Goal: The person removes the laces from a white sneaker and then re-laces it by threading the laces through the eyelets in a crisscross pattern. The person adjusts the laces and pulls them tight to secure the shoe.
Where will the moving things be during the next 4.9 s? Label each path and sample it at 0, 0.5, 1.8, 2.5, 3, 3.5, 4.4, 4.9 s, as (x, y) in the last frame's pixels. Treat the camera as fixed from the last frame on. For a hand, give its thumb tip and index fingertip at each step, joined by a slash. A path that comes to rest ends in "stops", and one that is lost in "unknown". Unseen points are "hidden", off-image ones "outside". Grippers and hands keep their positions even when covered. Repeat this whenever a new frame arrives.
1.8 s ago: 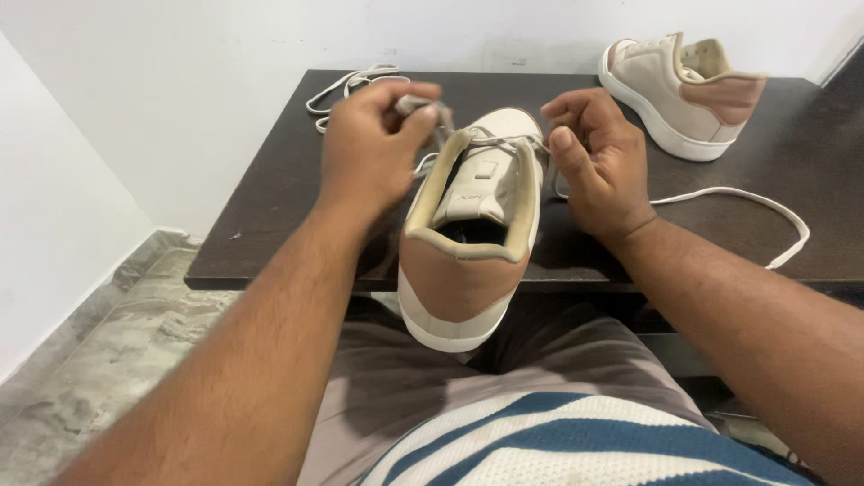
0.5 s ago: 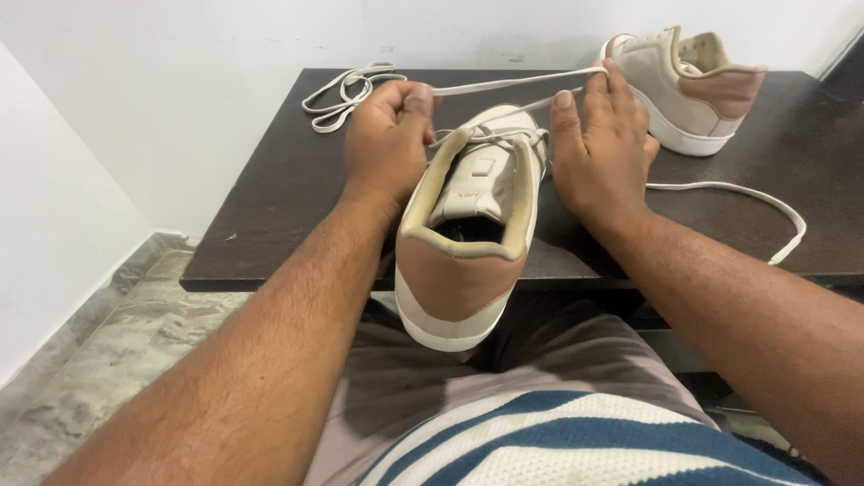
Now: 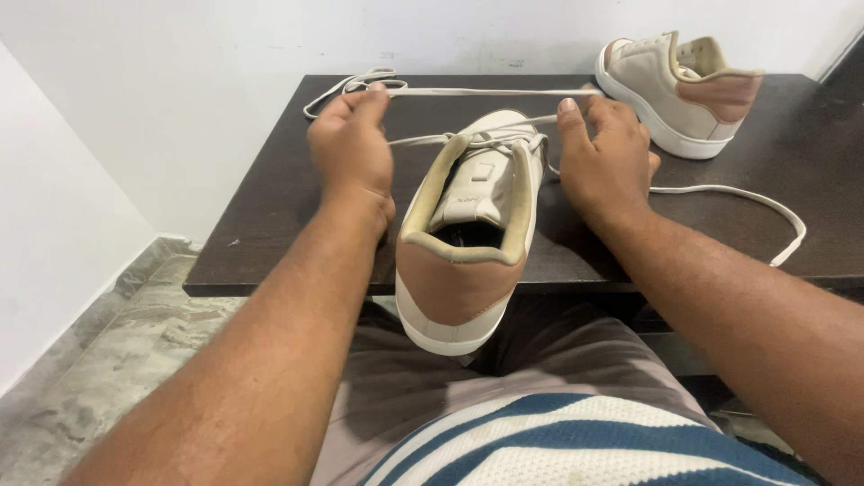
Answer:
white sneaker with tan heel: (470, 229) (470, 229) (478, 228) (477, 232) (476, 233) (475, 231) (539, 218) (572, 217)
white shoelace: (499, 124) (503, 129) (449, 151) (483, 146) (460, 139) (458, 140) (480, 147) (480, 174)
left hand: (376, 89)/(388, 104) (283, 75)/(295, 84) (17, 134)/(37, 116) (442, 158)/(440, 152) (369, 83)/(388, 105) (365, 140)/(361, 157) (485, 178)/(475, 181) (548, 197)/(536, 193)
right hand: (567, 105)/(582, 103) (573, 108)/(575, 117) (567, 101)/(560, 135) (543, 127)/(550, 169) (543, 125)/(546, 166) (544, 123)/(547, 167) (577, 154)/(534, 153) (568, 132)/(565, 124)

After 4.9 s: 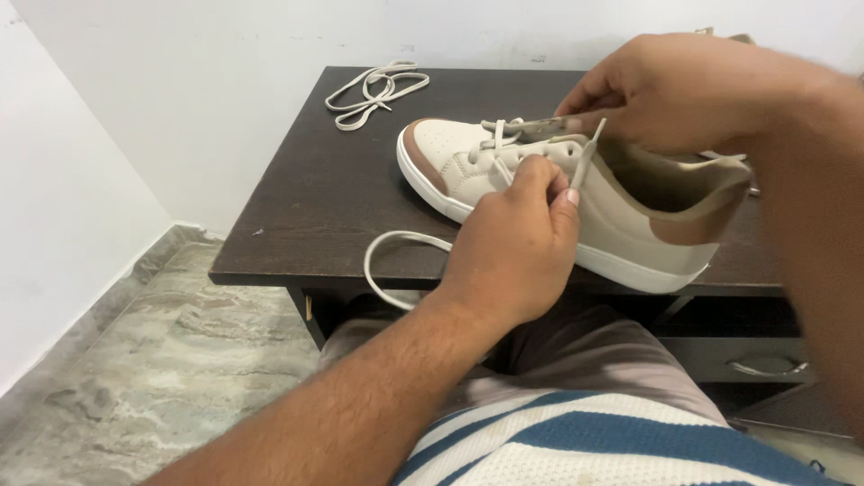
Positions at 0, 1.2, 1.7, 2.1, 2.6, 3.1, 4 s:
white sneaker with tan heel: (594, 213) (584, 201) (572, 199) stops
white shoelace: (504, 166) (507, 200) (494, 204) stops
left hand: (574, 191)/(560, 187) (503, 106)/(491, 148) (522, 112)/(499, 151) (519, 116)/(504, 136) (516, 121)/(512, 132) (521, 114)/(515, 126) (525, 120)/(515, 151)
right hand: (594, 125)/(590, 116) (560, 90)/(555, 114) (558, 89)/(556, 108) (559, 89)/(560, 114) stops

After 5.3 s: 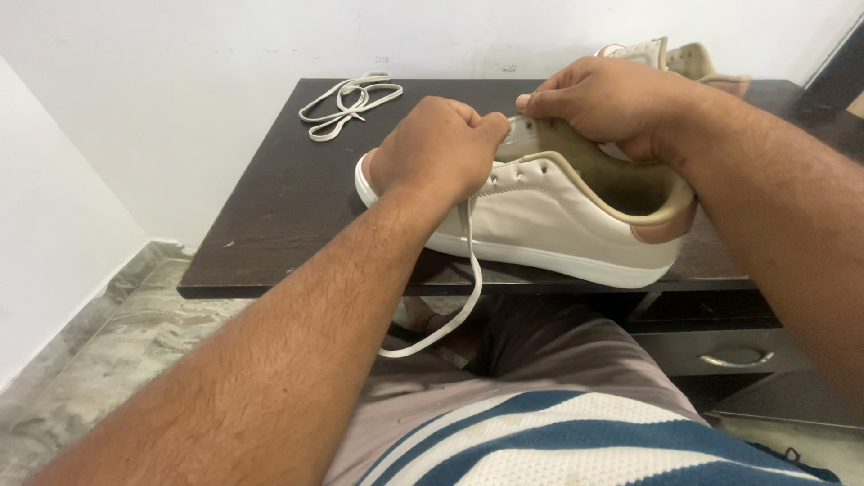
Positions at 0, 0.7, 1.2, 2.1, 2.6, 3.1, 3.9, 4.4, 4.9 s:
white sneaker with tan heel: (543, 211) (548, 212) (560, 213) (550, 214) (555, 212) (555, 212) (557, 219) (555, 221) (550, 223)
white shoelace: (470, 223) (471, 217) (474, 194) (467, 188) (469, 187) (474, 181) (482, 175) (490, 164) (482, 165)
left hand: (504, 128)/(489, 164) (497, 107)/(499, 151) (470, 125)/(480, 128) (431, 154)/(427, 154) (435, 155)/(430, 152) (435, 154)/(430, 153) (440, 149)/(433, 156) (437, 155)/(430, 155) (485, 200)/(459, 147)
right hand: (526, 101)/(531, 133) (539, 97)/(530, 126) (525, 126)/(513, 141) (626, 117)/(627, 122) (538, 137)/(515, 143) (599, 138)/(603, 138) (543, 156)/(518, 161) (634, 101)/(629, 108) (615, 125)/(622, 126)

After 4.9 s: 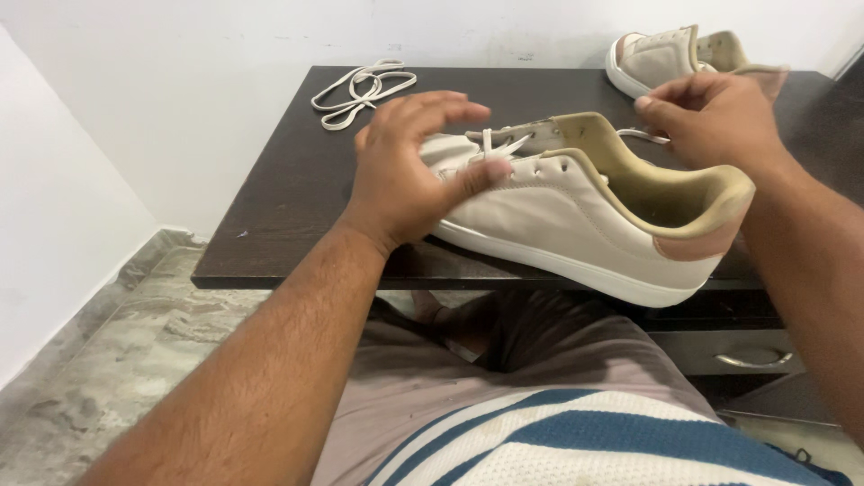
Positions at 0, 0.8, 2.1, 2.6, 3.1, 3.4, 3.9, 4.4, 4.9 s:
white sneaker with tan heel: (574, 208) (518, 204) stops
white shoelace: (502, 149) (524, 121) (618, 102) (613, 182) (613, 202) (640, 161) (609, 191) (609, 148) (615, 119)
left hand: (507, 182)/(480, 128) (461, 139)/(444, 136) (483, 119)/(489, 105) (480, 119)/(500, 103) (484, 118)/(504, 103) (488, 121)/(507, 106) stops
right hand: (645, 107)/(651, 108) (597, 151)/(568, 183) (782, 46)/(764, 90) (734, 208)/(708, 233) (693, 271)/(681, 293) (670, 179)/(669, 195) (687, 195)/(690, 178) (760, 132)/(776, 139) outside/(837, 76)

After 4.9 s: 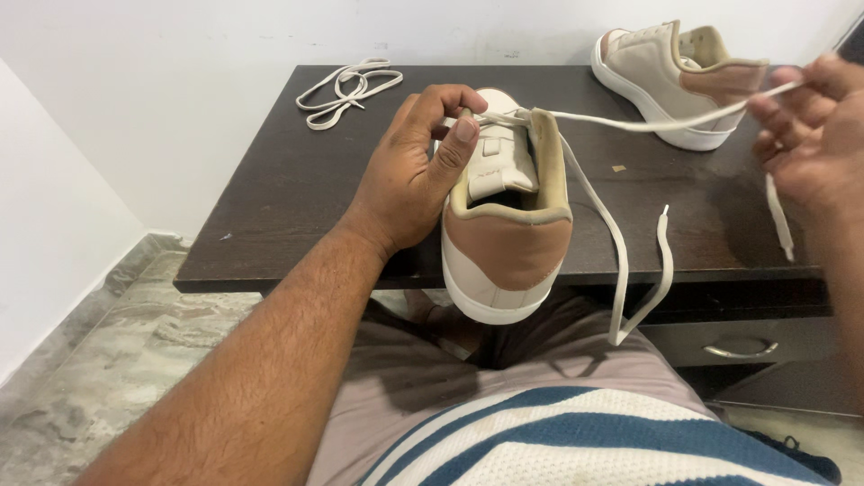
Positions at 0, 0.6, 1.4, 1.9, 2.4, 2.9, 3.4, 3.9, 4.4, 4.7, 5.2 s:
white shoelace: (594, 120) (548, 117) (542, 116) (558, 102) (548, 114) (574, 182) (581, 192) (467, 119) (458, 123) (458, 125) (469, 101)
left hand: (471, 125)/(482, 110) (479, 129)/(478, 93) (473, 124)/(473, 133) (435, 97)/(433, 114) (456, 114)/(453, 103) (504, 109)/(479, 58) (473, 116)/(450, 109) (417, 122)/(419, 103) (417, 123)/(420, 104) (420, 122)/(427, 107) (434, 104)/(460, 117)
right hand: (829, 68)/(801, 77) (588, 126)/(562, 130) (619, 122)/(584, 109) (696, 76)/(689, 76) (629, 151)/(615, 132) (510, 117)/(520, 103) (510, 66)/(512, 83) (480, 107)/(486, 112) (472, 122)/(482, 123) (468, 129)/(476, 123) (466, 119)/(474, 121)

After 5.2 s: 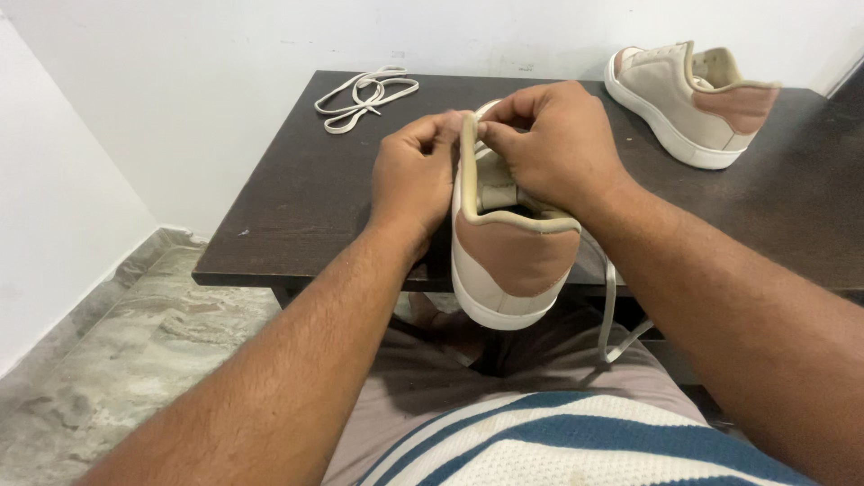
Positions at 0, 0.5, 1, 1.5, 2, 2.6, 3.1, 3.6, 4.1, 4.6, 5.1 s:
white shoelace: (486, 111) (501, 134) (523, 126) (512, 127) (510, 128) (527, 126) (506, 131) (517, 129) (520, 127) (491, 134) (508, 136)
left hand: (453, 112)/(477, 125) (471, 134)/(480, 138) (461, 133)/(473, 143) (401, 139)/(402, 138) (322, 164)/(318, 166) (470, 130)/(468, 144) (367, 135)/(379, 151) (408, 145)/(398, 131) (448, 136)/(443, 151) (334, 151)/(333, 166) (470, 140)/(462, 138)
right hand: (483, 128)/(490, 130) (510, 110)/(507, 116) (586, 118)/(541, 115) (613, 112)/(552, 102) (661, 94)/(590, 117) (679, 85)/(572, 96) (651, 88)/(566, 105) (651, 90)/(564, 109) (645, 94)/(562, 109) (640, 97)/(562, 113) (562, 144)/(555, 151)

